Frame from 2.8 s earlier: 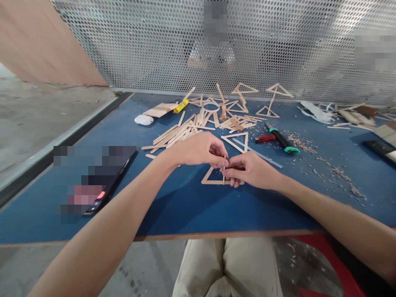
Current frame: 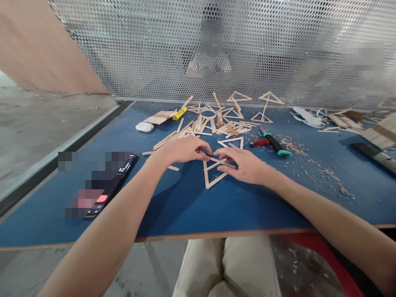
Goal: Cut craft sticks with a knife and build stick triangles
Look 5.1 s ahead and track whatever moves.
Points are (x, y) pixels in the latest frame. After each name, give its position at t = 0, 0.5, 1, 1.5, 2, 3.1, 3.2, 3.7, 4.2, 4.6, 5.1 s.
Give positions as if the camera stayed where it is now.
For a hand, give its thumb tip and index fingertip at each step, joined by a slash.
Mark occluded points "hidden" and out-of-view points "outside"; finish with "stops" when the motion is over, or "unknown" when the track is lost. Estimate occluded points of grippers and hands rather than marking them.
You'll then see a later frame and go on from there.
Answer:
stick triangle with center brace: (215, 170) (213, 171) (213, 171) (213, 171) (213, 171) (213, 171) (213, 171) (215, 170) (219, 173) (222, 179) (225, 180)
left hand: (210, 159)/(210, 157) (208, 159)/(209, 157) (208, 159)/(209, 158) (208, 159)/(209, 158) (208, 160)/(209, 158) (208, 159)/(209, 158) (208, 159)/(209, 158) (209, 160)/(208, 158) (210, 165)/(199, 169) (216, 172)/(204, 176) (223, 169)/(225, 162)
right hand: (220, 169)/(215, 157) (216, 168)/(209, 168) (217, 167)/(208, 171) (217, 167)/(208, 170) (215, 169)/(206, 168) (220, 167)/(206, 173) (218, 168)/(206, 173) (226, 154)/(222, 149) (235, 148)/(232, 152) (237, 148)/(236, 153) (237, 155)/(240, 155)

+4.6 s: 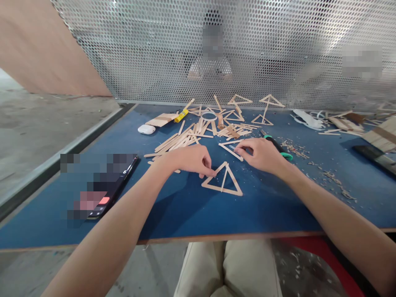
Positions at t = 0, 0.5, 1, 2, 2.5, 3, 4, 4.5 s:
left hand: (217, 175)/(206, 178) (224, 172)/(226, 165) (220, 169)/(218, 165) (218, 170)/(218, 166) (218, 160)/(217, 163) (225, 175)/(216, 173) (223, 179)/(219, 178) (227, 162)/(211, 168)
right hand: (238, 150)/(237, 155) (238, 157)/(241, 158) (226, 166)/(227, 170) (218, 180)/(224, 185) (219, 186)/(222, 184) (220, 190)/(224, 188) stops

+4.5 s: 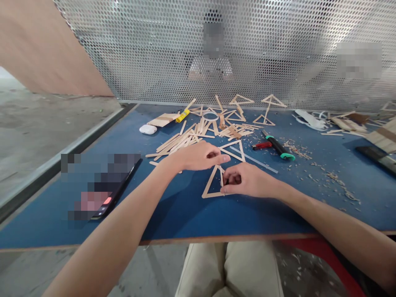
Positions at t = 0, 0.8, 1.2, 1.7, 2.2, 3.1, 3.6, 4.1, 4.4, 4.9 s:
left hand: (229, 163)/(212, 168) (212, 174)/(207, 174) (236, 235)/(219, 197) (256, 248)/(224, 197) (258, 248)/(224, 196) (252, 241)/(224, 196) (238, 240)/(223, 198) (236, 236)/(222, 196) (236, 237)/(222, 197) (227, 236)/(220, 196)
right hand: (223, 192)/(227, 190) (224, 191)/(235, 185) (232, 220)/(233, 182) (227, 236)/(227, 193) (226, 235)/(226, 193) (227, 238)/(226, 194) (238, 204)/(231, 192) (224, 196)/(231, 193) (224, 196)/(232, 193) (238, 168)/(242, 170)

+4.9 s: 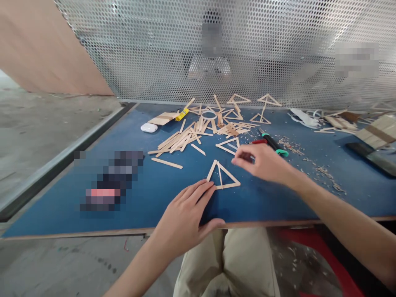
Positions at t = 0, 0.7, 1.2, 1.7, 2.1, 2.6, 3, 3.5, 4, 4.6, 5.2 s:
plain stick triangle: (230, 146) (230, 145) (227, 138) (222, 143) (225, 143) (226, 145) (226, 139) (231, 140) (235, 144) (234, 139) (230, 145)
left hand: (223, 222)/(217, 188) (211, 179)/(214, 179) (218, 138)/(219, 130) (209, 146)/(212, 146) (213, 143)/(215, 142) (211, 142)/(212, 142) (214, 145)/(218, 134) (217, 142)/(221, 139) (221, 145)/(220, 144) (218, 145)/(218, 143) (204, 152)/(202, 151)
right hand: (234, 162)/(237, 164) (239, 153)/(240, 153) (241, 135)/(240, 138) (239, 145)/(235, 144) (240, 141)/(238, 141) (239, 143)/(232, 141) (241, 142)/(234, 142) (234, 148)/(231, 139) (231, 149)/(225, 142) (230, 143)/(228, 144) (233, 154)/(240, 160)

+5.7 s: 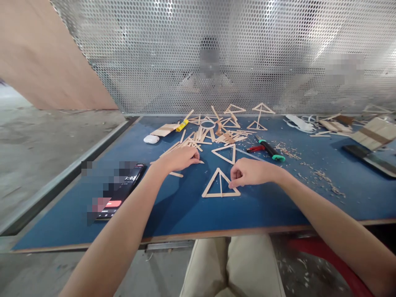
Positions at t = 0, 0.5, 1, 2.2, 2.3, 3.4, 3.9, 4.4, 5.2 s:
stick triangle with center brace: (221, 186) (203, 190) (203, 190) (203, 190) (203, 190) hidden (182, 169) stops
plain stick triangle: (227, 153) (225, 151) (221, 164) (221, 172) (220, 172) (219, 171) (218, 175) stops
short cut craft stick: (199, 160) (181, 129) (189, 140) (228, 160) (228, 161) (230, 163) (231, 165) (232, 157) (217, 148)
translucent hot glue stick: (249, 154) (249, 154) (249, 154) (249, 154) (249, 154) (249, 154) (249, 154) (249, 154) (242, 147)
left hand: (201, 161)/(197, 162) (188, 130)/(188, 130) (203, 135)/(207, 133) (233, 166)/(231, 166) (233, 167)/(230, 167) unknown
right hand: (229, 189)/(238, 187) (223, 165)/(224, 165) (238, 176)/(235, 178) (235, 166)/(233, 167) (234, 168)/(232, 168) (235, 169)/(234, 171) (234, 172)/(233, 174) (240, 160)/(242, 163) (245, 156)/(245, 159)

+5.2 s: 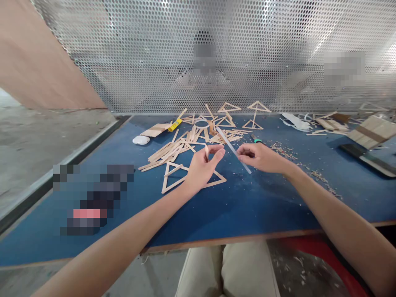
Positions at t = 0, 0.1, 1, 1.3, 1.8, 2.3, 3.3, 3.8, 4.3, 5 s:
short cut craft stick: (207, 152) (207, 152) (201, 150) (198, 149) (209, 158) (209, 159) (211, 162) stops
translucent hot glue stick: (234, 150) (228, 155) (211, 138) (208, 138) (219, 149) (221, 149) (225, 149) stops
red lighter: hidden hidden (237, 136) (231, 141) (234, 147) (239, 149) (243, 149) stops
left hand: (224, 150)/(224, 151) (225, 150)/(226, 150) (213, 144)/(219, 150) (208, 142)/(215, 150) (220, 154)/(222, 156) (219, 156)/(224, 159) (220, 158)/(221, 164) stops
right hand: (239, 159)/(240, 161) (233, 164)/(235, 166) (241, 138)/(235, 131) (228, 147)/(229, 143) (236, 140)/(229, 151) (238, 141)/(239, 159) (240, 143)/(240, 159) (241, 142)/(240, 159) stops

